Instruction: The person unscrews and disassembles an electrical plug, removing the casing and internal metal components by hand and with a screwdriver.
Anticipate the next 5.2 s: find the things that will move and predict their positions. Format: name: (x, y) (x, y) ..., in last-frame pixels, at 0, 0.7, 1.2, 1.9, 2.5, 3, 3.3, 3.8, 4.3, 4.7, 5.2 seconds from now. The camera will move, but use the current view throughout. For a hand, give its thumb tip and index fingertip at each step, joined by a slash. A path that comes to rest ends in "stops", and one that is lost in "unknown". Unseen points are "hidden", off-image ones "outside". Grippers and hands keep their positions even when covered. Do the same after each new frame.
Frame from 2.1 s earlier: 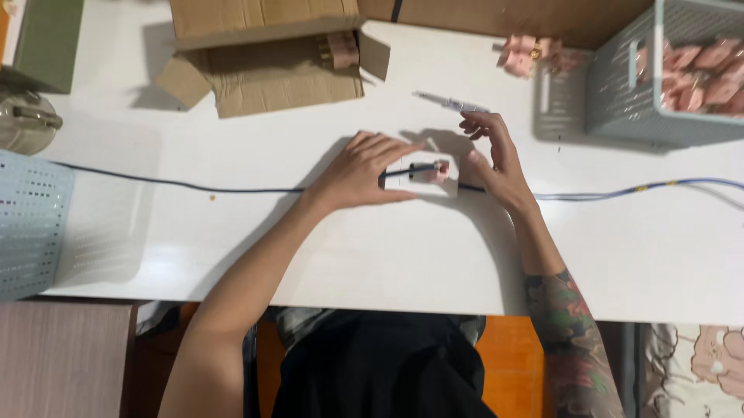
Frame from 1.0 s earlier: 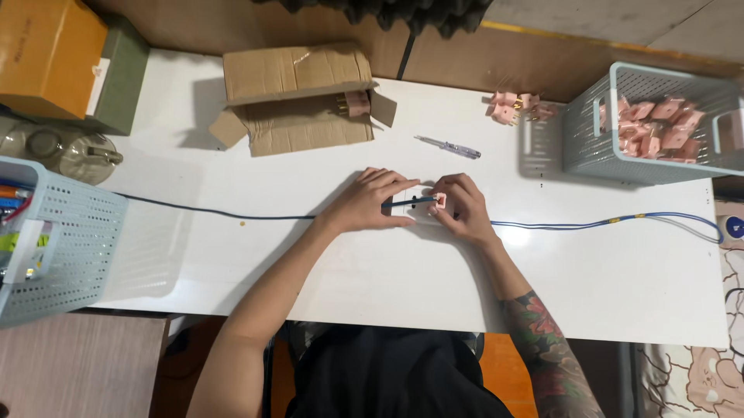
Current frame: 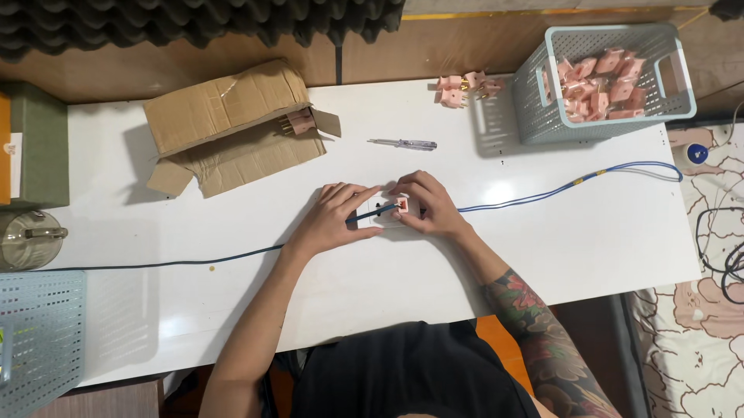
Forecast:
pink plug with dark blue cord: (402, 203) (402, 203) (403, 202) (402, 202) (403, 204) (403, 203) (403, 203) (402, 202) (403, 210) (398, 204) (368, 200)
white socket box with blue wire: (386, 210) (385, 208) (386, 206) (386, 205) (386, 205) (386, 206) (386, 206) (385, 205) (385, 204) (393, 204) (425, 178)
left hand: (381, 233)/(381, 190) (380, 231)/(378, 190) (381, 233)/(379, 191) (381, 234)/(378, 191) (380, 232)/(378, 189) (381, 233)/(379, 189) (380, 233)/(379, 189) (382, 230)/(380, 189) (383, 230)/(379, 188) (381, 222)/(375, 217) (336, 211)/(336, 210)
right hand: (390, 215)/(392, 194) (393, 213)/(396, 195) (394, 213)/(397, 196) (393, 213)/(397, 198) (397, 217)/(397, 186) (392, 221)/(393, 187) (390, 229)/(392, 185) (397, 213)/(397, 196) (396, 218)/(397, 196) (395, 213)/(394, 190) (433, 210)/(447, 169)

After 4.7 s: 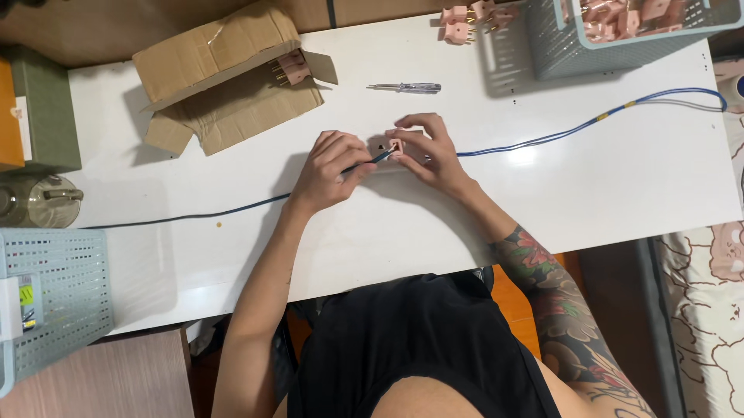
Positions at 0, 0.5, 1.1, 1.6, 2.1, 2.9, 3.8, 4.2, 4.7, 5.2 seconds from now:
pink plug with dark blue cord: (395, 146) (364, 144) (372, 151) (388, 154) (393, 139) (395, 141) (385, 137) (386, 150) (378, 147) (381, 152)
white socket box with blue wire: (394, 152) (427, 123) (491, 94) stops
clear-handled screwdriver: (408, 87) (408, 87) (408, 87) (408, 87) (408, 87) (408, 87) (408, 87) (408, 87) (406, 85) (417, 70)
left hand: (377, 166)/(371, 162) (331, 157)/(331, 157) (345, 160)/(343, 161) (354, 161)/(346, 159) (385, 146)/(381, 132) (393, 148)/(391, 124) (386, 152)/(384, 140) (380, 156)/(382, 145) (376, 158)/(382, 137) (387, 153)/(387, 148)
right hand: (393, 157)/(390, 132) (435, 154)/(448, 107) (459, 115)/(478, 84) (389, 166)/(387, 143) (394, 149)/(393, 123) (403, 131)/(395, 132) (400, 144)/(389, 141) (389, 160)/(389, 139) (419, 86)/(430, 82) (417, 65)/(420, 59)

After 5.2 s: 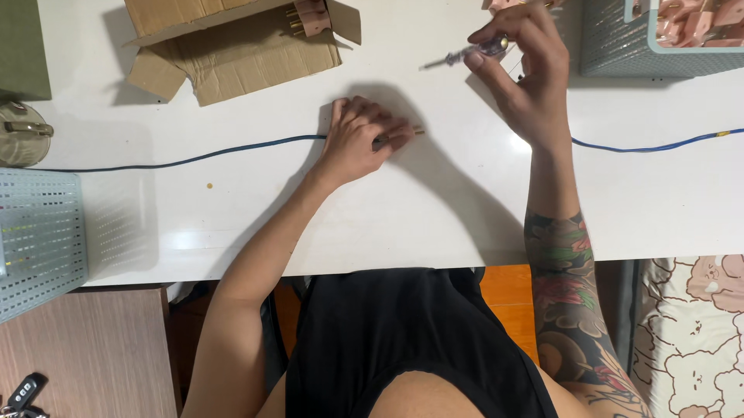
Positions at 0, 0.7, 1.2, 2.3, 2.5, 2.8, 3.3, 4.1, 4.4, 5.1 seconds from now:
clear-handled screwdriver: (468, 53) (418, 109) (420, 108) (408, 123) (404, 125) (405, 127) (406, 120) stops
right hand: (470, 48)/(473, 41) (411, 119)/(419, 101) (403, 118)/(434, 104) (409, 120)/(404, 116) (419, 120)/(401, 125) (399, 138)/(401, 122) (419, 112)/(410, 104) (412, 121)/(406, 107) (408, 126)/(405, 115) (425, 115)/(409, 105)

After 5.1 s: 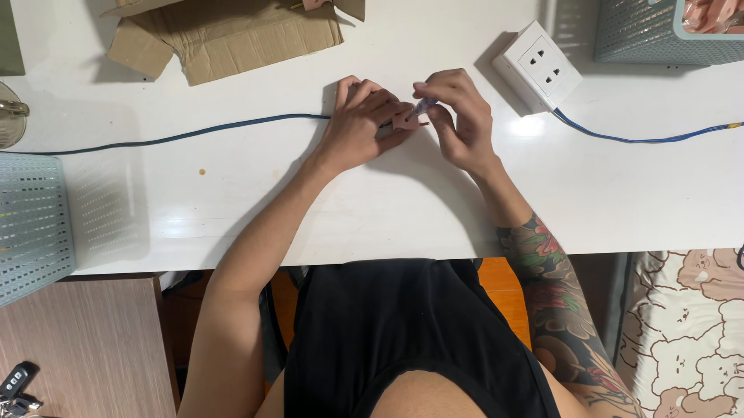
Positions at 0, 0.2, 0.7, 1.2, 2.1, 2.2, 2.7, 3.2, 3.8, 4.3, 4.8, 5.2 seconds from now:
pink plug with dark blue cord: (405, 118) (405, 119) (406, 120) (407, 103) (414, 102) (412, 96) (391, 81) stops
clear-handled screwdriver: (421, 107) (423, 108) (424, 106) (484, 66) (452, 91) (452, 94) (451, 160) (445, 125) (449, 127) (455, 99) (437, 103) (423, 90)
small dark screw: hidden hidden hidden hidden (435, 123) (435, 123) (435, 123) (421, 120) (434, 105) (425, 101) (415, 102) (408, 100)
tiny metal nut: hidden hidden hidden hidden (424, 151) (424, 151) (424, 151) (424, 151) (417, 130) (417, 106) stops
left hand: (414, 126)/(404, 118) (415, 128)/(399, 127) (415, 129)/(409, 116) (408, 112)/(409, 77) (407, 106)/(408, 101) (404, 100)/(407, 92) (383, 89)/(386, 75) stops
right hand: (435, 102)/(418, 90) (424, 111)/(415, 94) (423, 112)/(416, 92) (510, 61)/(530, 51) (464, 93)/(472, 77) (468, 95)/(469, 87) (467, 161)/(470, 152) (455, 128)/(461, 116) (460, 128)/(463, 117) (464, 101)/(467, 92) (449, 102)/(452, 90) (436, 87)/(436, 79)

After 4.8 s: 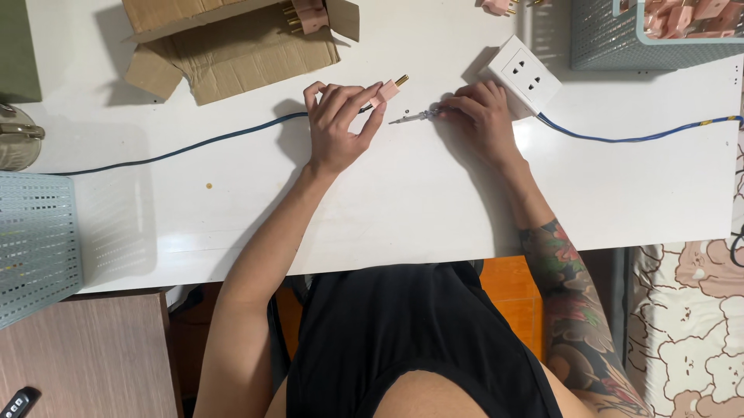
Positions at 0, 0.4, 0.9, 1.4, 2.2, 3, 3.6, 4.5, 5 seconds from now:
pink plug with dark blue cord: (386, 92) (386, 93) (387, 92) (386, 92) (388, 91) (388, 91) (387, 91) (394, 94) (415, 120)
clear-handled screwdriver: (428, 114) (414, 102) (412, 103) (412, 108) (403, 99) (422, 106) (423, 104) (444, 82) (446, 81)
small dark screw: (408, 110) (401, 109) (397, 105) (386, 107) stops
left hand: (380, 100)/(379, 89) (380, 101)/(380, 90) (380, 101)/(381, 90) (381, 101)/(381, 90) (381, 100)/(381, 88) (381, 102)/(380, 86) (380, 100)/(381, 87) (387, 102)/(392, 81) (402, 124)/(415, 112)
right hand: (439, 112)/(441, 101) (426, 99)/(425, 91) (420, 100)/(422, 91) (420, 104)/(421, 95) (408, 100)/(408, 89) (435, 106)/(435, 95) (436, 105)/(436, 93) (454, 88)/(457, 84) (454, 88)/(459, 81)

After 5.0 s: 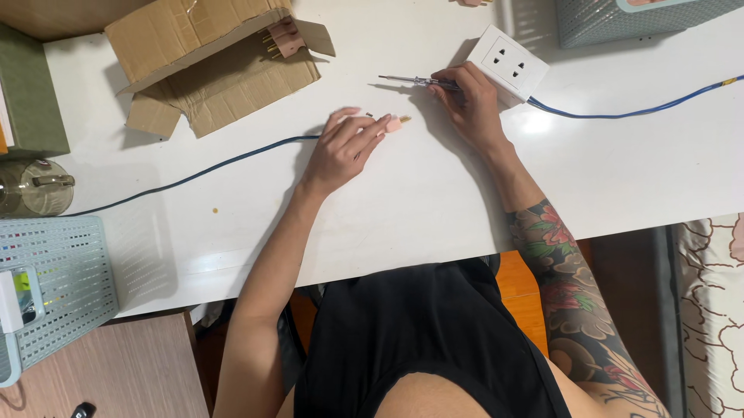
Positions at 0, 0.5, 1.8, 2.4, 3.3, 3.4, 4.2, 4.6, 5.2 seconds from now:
pink plug with dark blue cord: (392, 124) (392, 131) (392, 135) (389, 141) (388, 151) (387, 151) (386, 144) stops
clear-handled screwdriver: (422, 80) (422, 83) (419, 86) (428, 81) (421, 97) (421, 97) (425, 80) (422, 78) (408, 77)
left hand: (381, 130)/(389, 117) (388, 143)/(396, 132) (386, 140)/(389, 137) (388, 149)/(392, 127) (389, 161)/(391, 143) (389, 161)/(391, 143) (387, 151)/(390, 131) (384, 153)/(384, 132) (383, 152)/(383, 119)
right hand: (431, 86)/(435, 79) (431, 87)/(434, 80) (427, 89)/(430, 85) (436, 86)/(441, 71) (419, 102)/(413, 103) (418, 102)/(414, 102) (433, 88)/(421, 80) (436, 89)/(432, 61) (411, 109)/(412, 95)

